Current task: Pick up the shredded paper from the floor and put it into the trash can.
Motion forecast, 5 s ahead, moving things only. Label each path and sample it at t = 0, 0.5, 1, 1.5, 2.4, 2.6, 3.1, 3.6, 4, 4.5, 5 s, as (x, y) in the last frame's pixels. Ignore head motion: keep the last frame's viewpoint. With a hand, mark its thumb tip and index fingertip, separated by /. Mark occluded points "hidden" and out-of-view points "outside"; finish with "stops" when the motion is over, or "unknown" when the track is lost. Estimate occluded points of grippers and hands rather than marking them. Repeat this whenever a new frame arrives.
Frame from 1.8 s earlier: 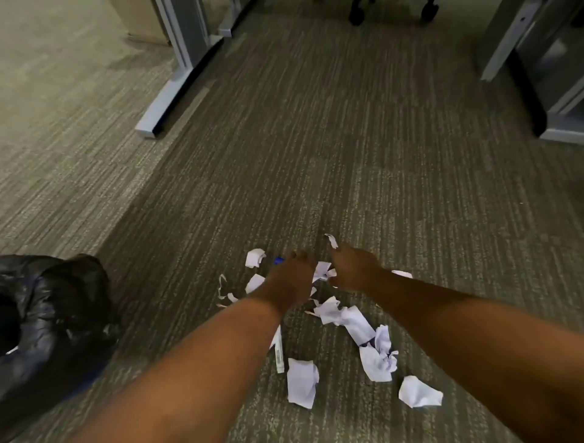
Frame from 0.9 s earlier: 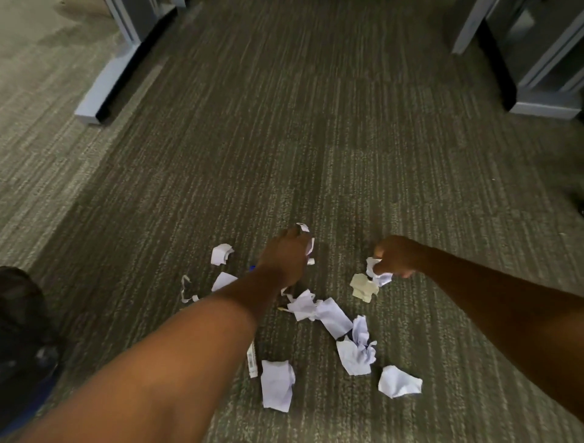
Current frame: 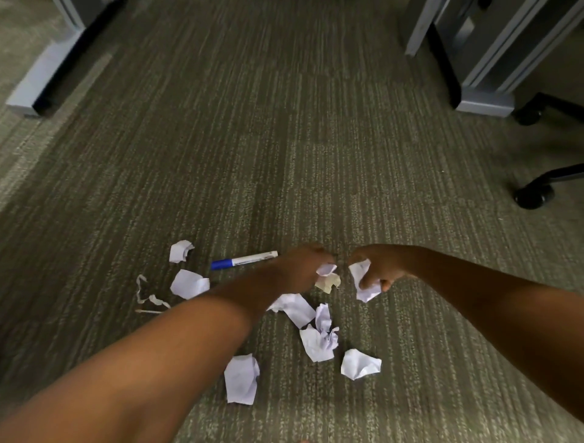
bunch of white and cream paper scraps: (326, 273) (324, 269) (254, 248) (98, 185) outside outside stops
bunch of white paper scraps: (364, 280) (349, 310) (336, 300) (165, 191) outside outside stops
bunch of torn white paper strips: hidden hidden hidden (143, 372) (143, 372) (143, 372) (143, 372) (143, 372) (156, 361) (143, 311) (173, 300)
bunch of torn white paper scraps: (190, 284) (190, 284) (190, 284) (190, 284) (190, 284) (190, 284) (190, 284) (190, 284) (184, 289) (198, 261) (182, 261)
left hand: (315, 276)/(327, 264) (324, 276)/(325, 270) (250, 257)/(254, 237) (71, 212)/(72, 198) outside outside outside (43, 333)/(62, 321) (152, 380)/(138, 362) (132, 321)/(134, 311) (154, 294)/(160, 291)
right hand: (364, 290)/(348, 264) (352, 320)/(331, 285) (332, 303)/(325, 288) (138, 198)/(150, 195) outside outside outside (125, 263)/(131, 252) (181, 293)/(182, 281) (184, 253)/(189, 247) (181, 260)/(178, 252)

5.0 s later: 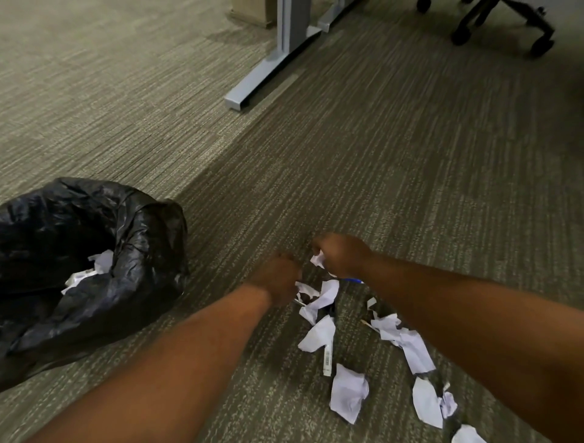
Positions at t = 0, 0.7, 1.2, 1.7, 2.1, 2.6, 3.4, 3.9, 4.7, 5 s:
bunch of torn white paper strips: (306, 291) (303, 300) (310, 333) (317, 333) (305, 298) (283, 248) (38, 227) (57, 293) stops
bunch of torn white paper scraps: (318, 260) (325, 298) (346, 289) (377, 307) (379, 310) (339, 217) (93, 183) (99, 254) stops
left hand: (295, 279)/(296, 279) (291, 288)/(298, 287) (300, 327)/(311, 325) (305, 323)/(307, 326) (294, 295)/(297, 297) (278, 253)/(273, 251) (20, 239)/(12, 250) (18, 249)/(16, 230) (266, 246)/(269, 239) (321, 302)/(317, 272)
right hand: (323, 259)/(320, 251) (332, 304)/(322, 293) (343, 295)/(343, 286) (385, 316)/(370, 299) (372, 301)/(371, 297) (327, 216)/(331, 210) (24, 181)/(57, 172) (38, 198)/(75, 198) (303, 244)/(315, 240) (353, 281)/(357, 272)

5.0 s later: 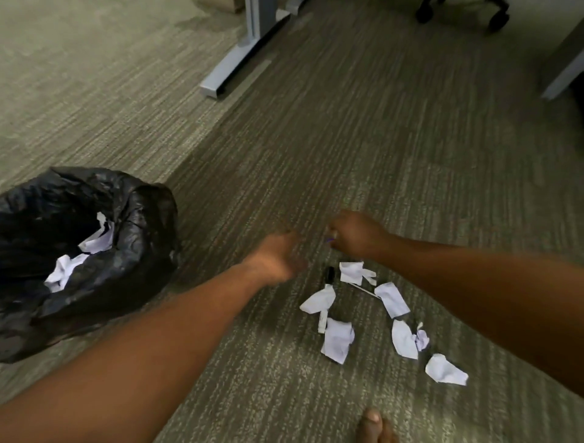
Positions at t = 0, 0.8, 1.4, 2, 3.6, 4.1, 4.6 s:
bunch of crumpled white paper pieces: (338, 341) (338, 341) (336, 345) (348, 344) (388, 332) (371, 273) (275, 191)
bunch of flat white paper pieces: (391, 300) (375, 293) (399, 309) (429, 339) hidden (411, 239) (299, 141)
left hand: (306, 262)/(301, 238) (327, 282)/(331, 273) (344, 324)/(363, 315) (363, 328)/(360, 331) (387, 315)/(388, 313) (367, 260)/(363, 268) (261, 180)/(260, 183)
right hand: (334, 243)/(337, 236) (365, 273)/(362, 273) (409, 307)/(399, 293) (442, 340)/(431, 327) unknown

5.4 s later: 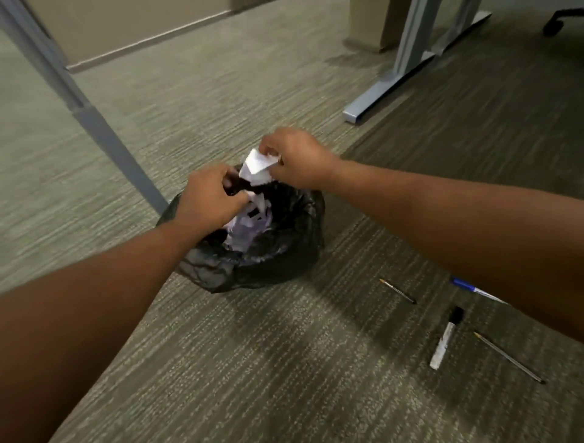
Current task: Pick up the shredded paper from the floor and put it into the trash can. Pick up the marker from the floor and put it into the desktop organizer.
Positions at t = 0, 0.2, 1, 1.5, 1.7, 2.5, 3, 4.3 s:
blue-capped white marker: (477, 290) (477, 290) (477, 290) (477, 290) (477, 290) (471, 289) (519, 229) hidden
black-capped white marker: (446, 338) (446, 338) (446, 338) (446, 338) (446, 338) (458, 316) (478, 222) hidden
bunch of flat white paper pieces: (258, 167) (257, 218) (257, 218) (257, 218) (257, 218) (257, 218) (257, 218) hidden
left hand: (246, 191)/(239, 184) (224, 191)/(223, 185) (369, 195)/(376, 187) (420, 261)/(426, 250) (436, 287)/(433, 278) (456, 324)/(450, 318) (489, 213)/(485, 213) unknown
right hand: (272, 169)/(270, 155) (265, 197)/(255, 171) (395, 213)/(392, 188) (467, 269)/(462, 243) (477, 283)/(474, 268) (481, 292)/(473, 283) (519, 213)/(515, 185) unknown

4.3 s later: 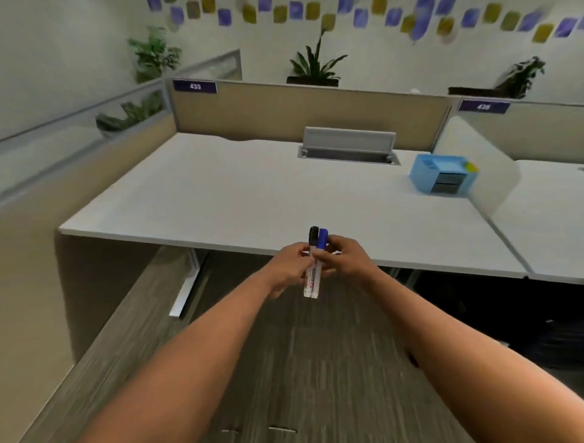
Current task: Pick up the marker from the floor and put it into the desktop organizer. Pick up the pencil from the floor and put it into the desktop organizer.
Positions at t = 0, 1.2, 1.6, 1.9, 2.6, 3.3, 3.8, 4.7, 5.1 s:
blue-capped white marker: (319, 263) (427, 166) (428, 155) (444, 143) (445, 142) (444, 153) stops
black-capped white marker: (310, 262) (418, 174) (423, 159) (439, 146) (442, 144) (440, 154) stops
left hand: (317, 256)/(322, 253) (406, 185)/(413, 175) (416, 172)/(418, 159) (415, 162)/(414, 150) (419, 159)/(413, 153) (410, 162)/(403, 157) (400, 156)/(396, 149) (364, 184)/(359, 176) (351, 223)/(340, 214)
right hand: (313, 251)/(315, 243) (421, 170)/(421, 169) (431, 156)/(430, 154) (453, 140)/(451, 138) (445, 138)/(446, 138) (440, 148)/(440, 140) (420, 147)/(421, 142) (375, 181)/(379, 167) (353, 222)/(354, 205)

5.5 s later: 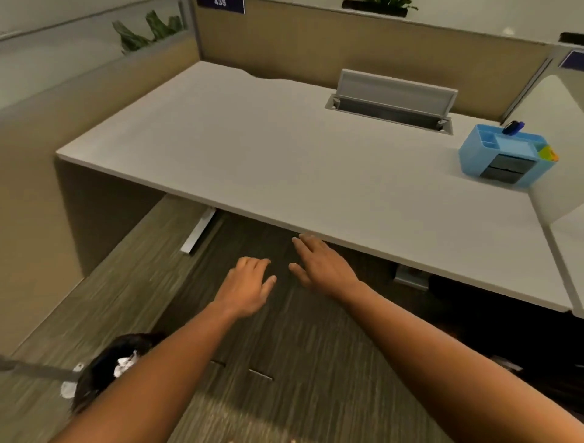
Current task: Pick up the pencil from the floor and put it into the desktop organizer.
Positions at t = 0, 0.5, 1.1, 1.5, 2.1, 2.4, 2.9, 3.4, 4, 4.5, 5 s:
thin dark pencil-like pen: (217, 363) (217, 363) (217, 363) (217, 363) (219, 367) (216, 369) (205, 362) (205, 318) (272, 246) (365, 229) (403, 181)
thin silver pencil-like pen: (261, 375) (261, 375) (261, 375) (261, 375) (256, 374) (258, 373) (251, 350) (266, 321) (311, 270) (356, 228) (393, 189)
left hand: (276, 275)/(268, 256) (217, 329)/(212, 314) (213, 369)/(210, 354) (212, 375)/(219, 361) (214, 368)/(218, 363) (215, 373)/(215, 372) (211, 371)/(210, 351) (212, 321)/(216, 310) (281, 251)/(283, 263) (360, 222)/(367, 233) (393, 185)/(399, 195)
right hand: (289, 264)/(295, 235) (236, 312)/(246, 289) (238, 352)/(247, 331) (252, 371)/(252, 360) (256, 375)/(255, 369) (256, 372)/(255, 367) (248, 356)/(244, 342) (251, 323)/(247, 296) (302, 256)/(302, 226) (361, 220)/(369, 188) (407, 180)/(405, 174)

